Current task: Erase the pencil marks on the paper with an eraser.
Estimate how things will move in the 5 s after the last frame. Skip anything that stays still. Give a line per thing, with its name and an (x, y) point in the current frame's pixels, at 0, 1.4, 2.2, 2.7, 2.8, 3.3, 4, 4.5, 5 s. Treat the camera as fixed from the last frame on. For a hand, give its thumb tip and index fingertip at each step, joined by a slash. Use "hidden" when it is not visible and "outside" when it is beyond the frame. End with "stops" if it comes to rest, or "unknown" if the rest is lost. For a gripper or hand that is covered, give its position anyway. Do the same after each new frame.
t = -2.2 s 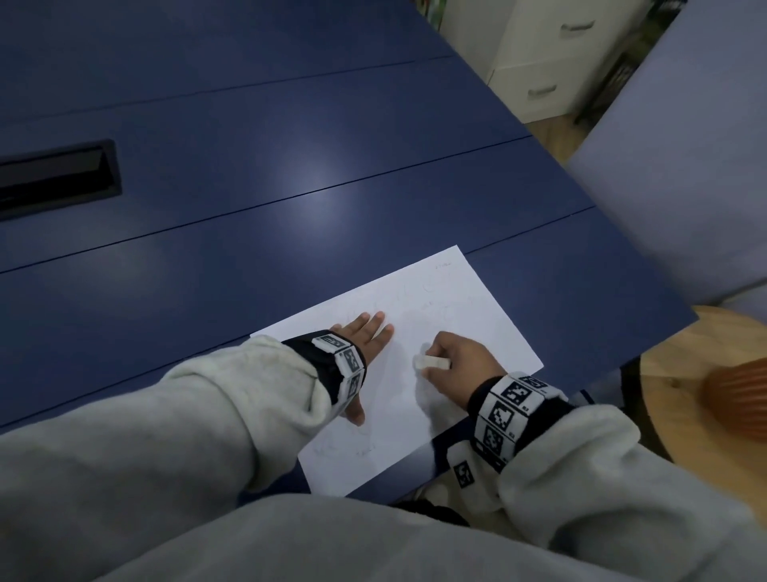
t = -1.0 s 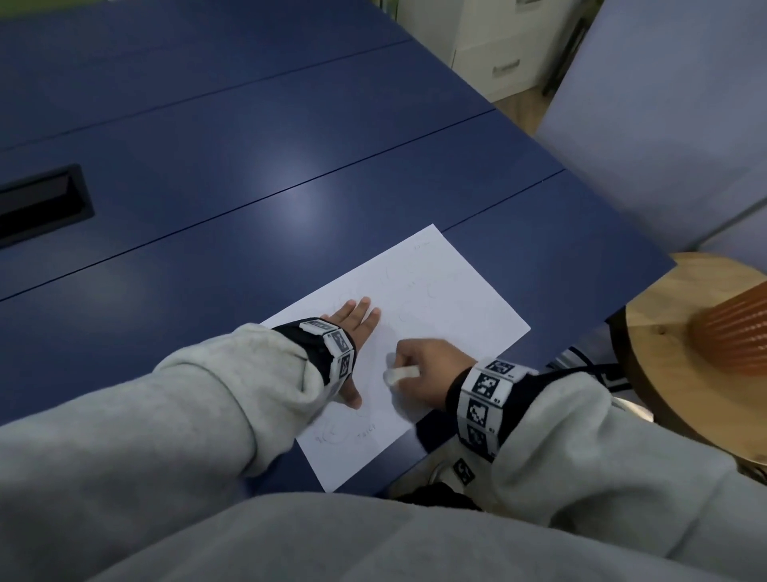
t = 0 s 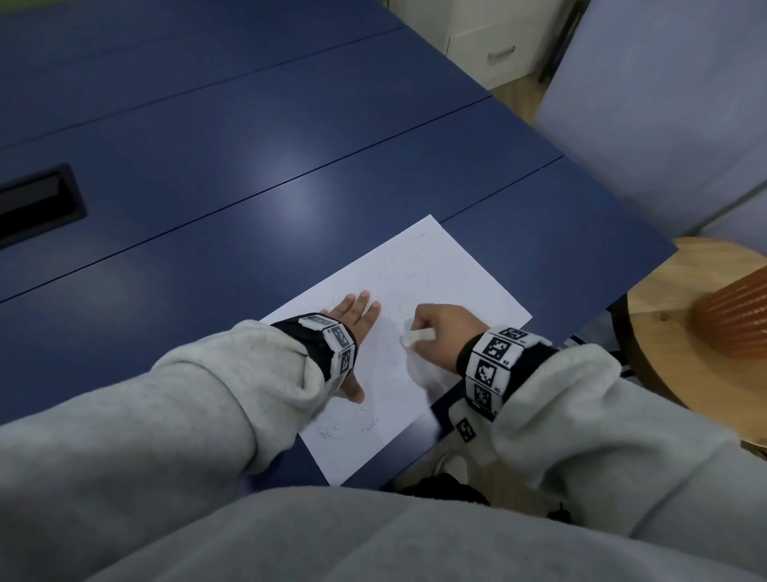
small white eraser: (417, 337) (413, 374) (415, 370) (435, 346) (424, 373) (418, 364) (427, 365) (422, 339) (410, 358)
right hand: (411, 338)/(415, 336) (406, 376)/(409, 374) (410, 373)/(412, 369) (435, 352)/(433, 350) (417, 378)/(420, 373) (413, 369)/(414, 364) (419, 370)/(423, 366) (418, 343)/(420, 340) (404, 365)/(408, 360)

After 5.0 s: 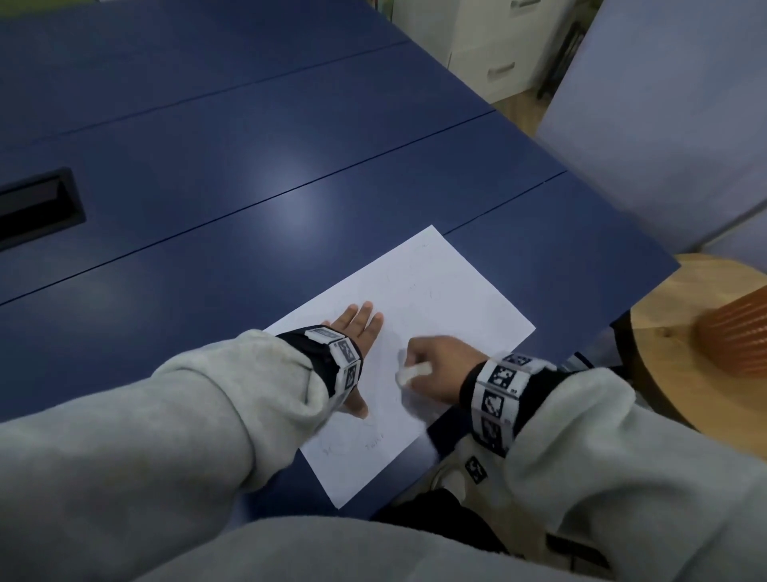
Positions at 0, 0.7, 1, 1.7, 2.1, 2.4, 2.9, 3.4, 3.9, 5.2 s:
small white eraser: (413, 372) (418, 339) (415, 337) (402, 350) (394, 365) (389, 364) (401, 349) (401, 361) (409, 366) (380, 365)
left hand: (366, 411)/(375, 310) (366, 411)/(376, 311) (365, 410)/(378, 310) (367, 412)/(381, 311) (366, 411)/(380, 311) (367, 410)/(380, 310) (364, 411)/(379, 311) (366, 410)/(379, 311) (366, 412)/(379, 311) (344, 410)/(375, 311)
right hand: (407, 379)/(412, 374) (412, 342)/(417, 340) (407, 337)/(417, 335) (396, 348)/(402, 348) (385, 366)/(395, 364) (380, 364)/(388, 363) (391, 349)/(403, 350) (392, 364)/(401, 362) (397, 367)/(405, 360) (380, 365)/(396, 369)

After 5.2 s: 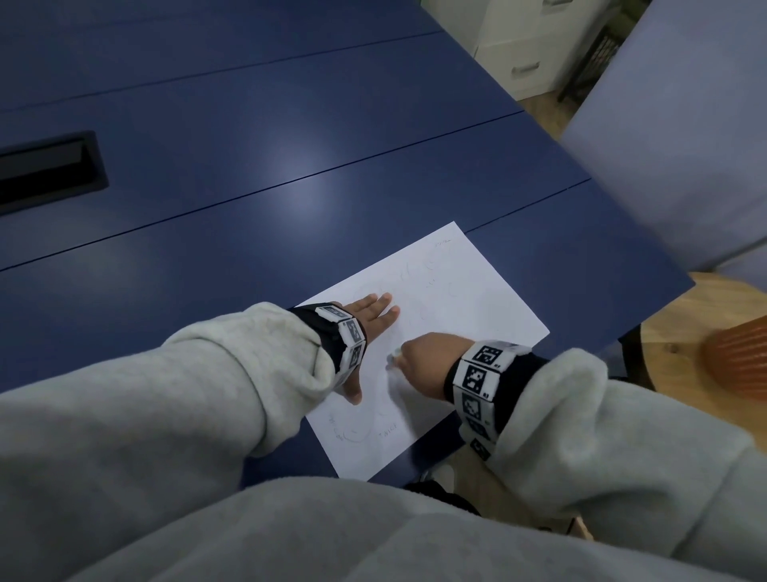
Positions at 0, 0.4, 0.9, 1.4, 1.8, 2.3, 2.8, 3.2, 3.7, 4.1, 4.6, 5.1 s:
small white eraser: (394, 356) (400, 361) (406, 357) (387, 387) (385, 395) (392, 366) (464, 322) (470, 336) (413, 370) (404, 380) (412, 371) (422, 357)
white sheet of paper: (409, 342) (409, 342) (409, 342) (409, 342) (409, 342) (409, 342) (422, 337) stops
left hand: (356, 397)/(393, 302) (356, 398)/(392, 302) (356, 396)/(392, 301) (356, 403)/(391, 301) (356, 402)/(392, 300) (356, 401)/(392, 299) (369, 390)/(406, 293) (370, 392)/(390, 301) (374, 408)/(387, 308) stops
right hand: (396, 356)/(409, 361) (400, 357)/(408, 365) (403, 354)/(426, 371) (393, 392)/(404, 394) (383, 394)/(396, 397) (393, 370)/(407, 375) (459, 315)/(474, 343) (466, 336)/(478, 344) (411, 368)/(414, 369) (403, 378)/(403, 376) (408, 370)/(412, 376) (418, 356)/(426, 367)

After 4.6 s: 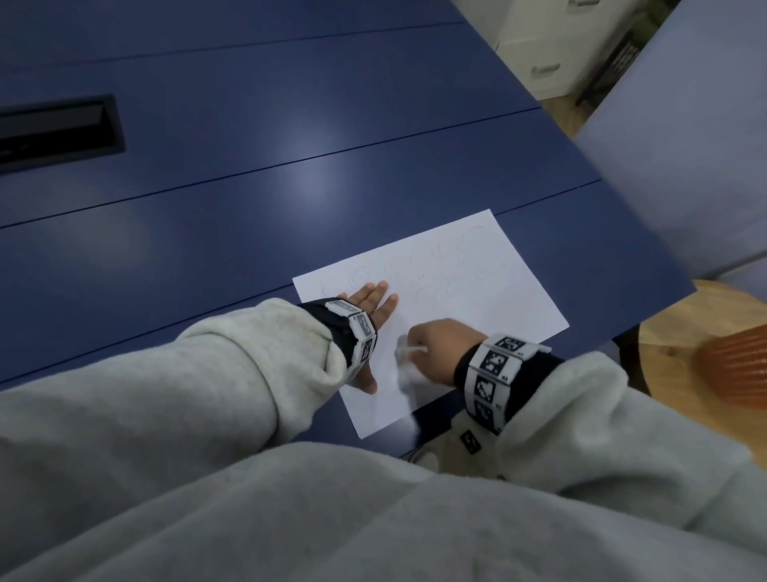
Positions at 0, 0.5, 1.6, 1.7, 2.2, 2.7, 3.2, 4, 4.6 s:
small white eraser: (411, 350) (422, 338) (427, 360) (414, 378) (421, 349) (399, 374) (413, 363) (405, 389) (403, 388)
right hand: (408, 350)/(411, 356) (419, 336)/(425, 348) (424, 359)/(426, 368) (414, 378)/(422, 390) (414, 342)/(418, 351) (394, 369)/(400, 377) (400, 357)/(411, 364) (393, 384)/(408, 390) (390, 385)/(403, 393)

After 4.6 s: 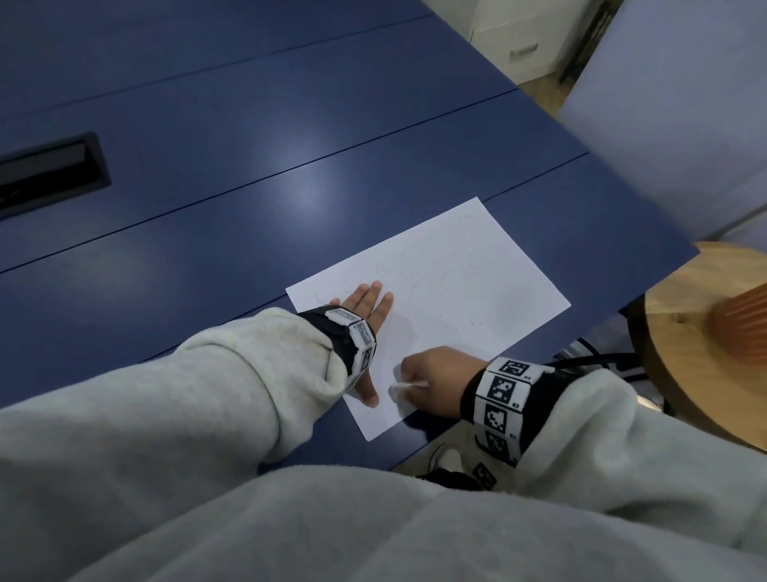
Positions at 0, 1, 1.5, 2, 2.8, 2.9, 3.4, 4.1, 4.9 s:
small white eraser: (406, 386) (419, 371) (412, 390) (426, 364) (409, 380) (407, 372) (407, 381) (432, 355) (461, 314)
left hand: (375, 399)/(386, 290) (373, 400)/(387, 291) (374, 400)/(386, 291) (373, 399)/(386, 289) (375, 399)/(386, 290) (375, 399)/(386, 290) (376, 399)/(385, 291) (373, 400)/(386, 291) (353, 376)/(337, 296)
right hand: (392, 385)/(407, 391) (408, 369)/(421, 376) (400, 388)/(418, 393) (412, 364)/(430, 371) (394, 379)/(409, 386) (394, 371)/(407, 380) (396, 381)/(409, 389) (422, 354)/(430, 362) (461, 320)/(464, 323)

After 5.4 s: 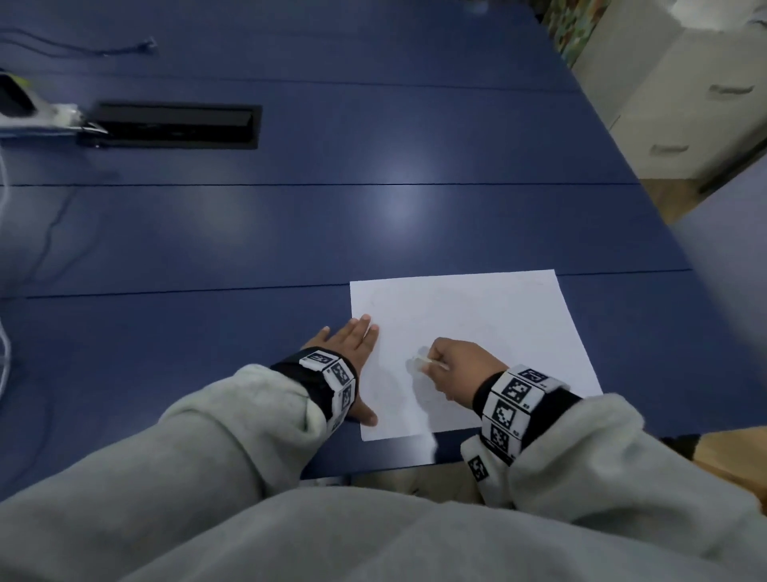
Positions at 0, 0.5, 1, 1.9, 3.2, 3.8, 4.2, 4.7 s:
small white eraser: (427, 362) (415, 356) (402, 370) (404, 373) (431, 357) (414, 372) (432, 353) (430, 361)
left hand: (376, 417)/(374, 321) (375, 417)/(373, 321) (376, 417)/(372, 322) (377, 418)/(372, 322) (376, 417)/(374, 321) (376, 418)/(374, 322) (384, 417)/(383, 319) (390, 418)/(407, 324)
right hand: (417, 358)/(434, 369) (414, 352)/(418, 358) (401, 364)/(409, 373) (401, 365)/(412, 377) (426, 352)/(435, 367) (409, 364)/(419, 378) (427, 346)/(440, 360) (426, 355)/(435, 371)

